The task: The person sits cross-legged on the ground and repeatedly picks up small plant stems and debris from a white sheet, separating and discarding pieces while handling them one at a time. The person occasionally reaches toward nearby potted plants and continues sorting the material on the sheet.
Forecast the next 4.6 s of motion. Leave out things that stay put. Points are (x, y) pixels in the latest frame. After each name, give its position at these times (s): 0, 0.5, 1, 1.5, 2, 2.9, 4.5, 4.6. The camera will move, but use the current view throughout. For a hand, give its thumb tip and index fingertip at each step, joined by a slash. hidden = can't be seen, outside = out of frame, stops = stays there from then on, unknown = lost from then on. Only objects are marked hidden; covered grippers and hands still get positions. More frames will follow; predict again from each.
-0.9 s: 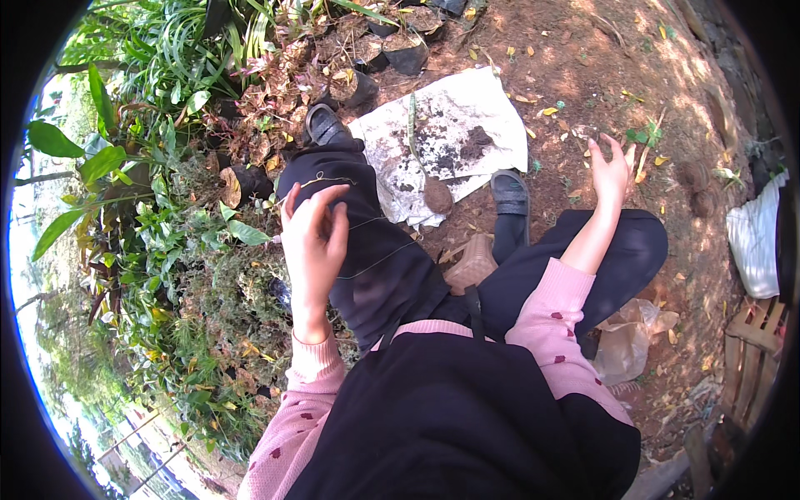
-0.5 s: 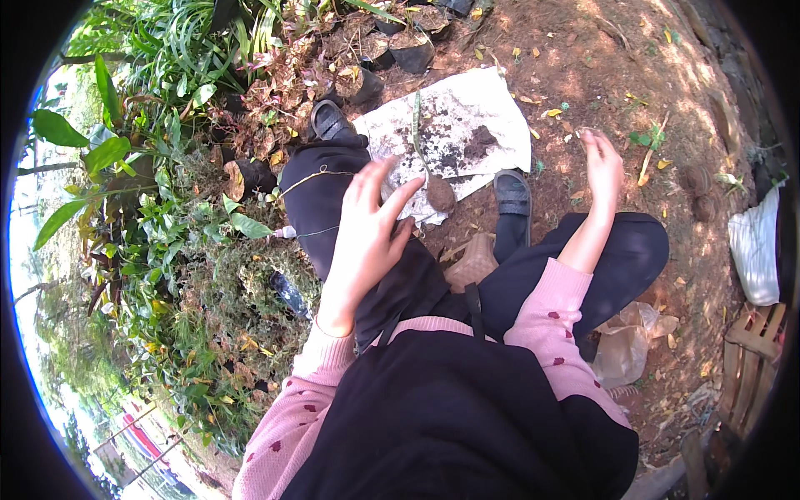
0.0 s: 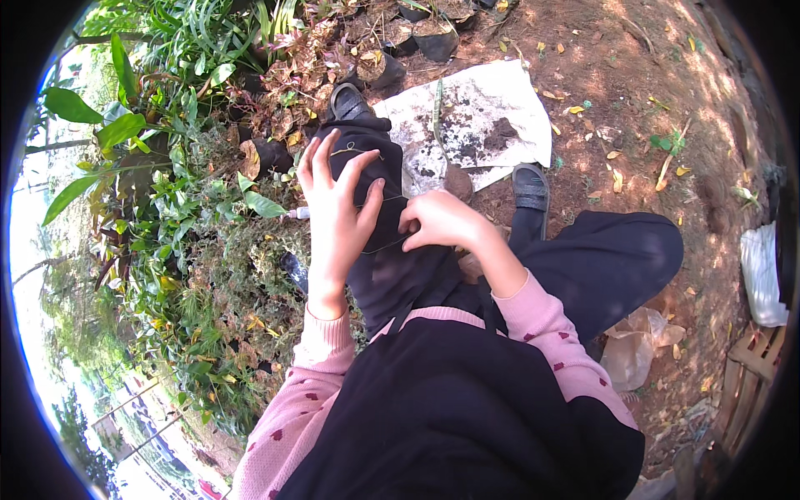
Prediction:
thin green thread: (398, 225) (470, 208) (462, 205) (468, 167) (468, 172) (451, 185) (476, 149) (482, 155)
left hand: (374, 184)/(373, 153) (454, 232)/(463, 234) (435, 211)/(435, 214) (440, 176)/(439, 174) (434, 182)/(431, 182) (438, 190)/(438, 183) (474, 170)/(475, 163) (474, 163)/(474, 156)
right hand: (412, 244)/(410, 231) (552, 152)/(553, 145) (655, 181)/(678, 149) (514, 170)/(503, 162) (659, 160)/(656, 157) (663, 145)/(685, 121) (505, 162)/(491, 138) (496, 161)/(482, 144)

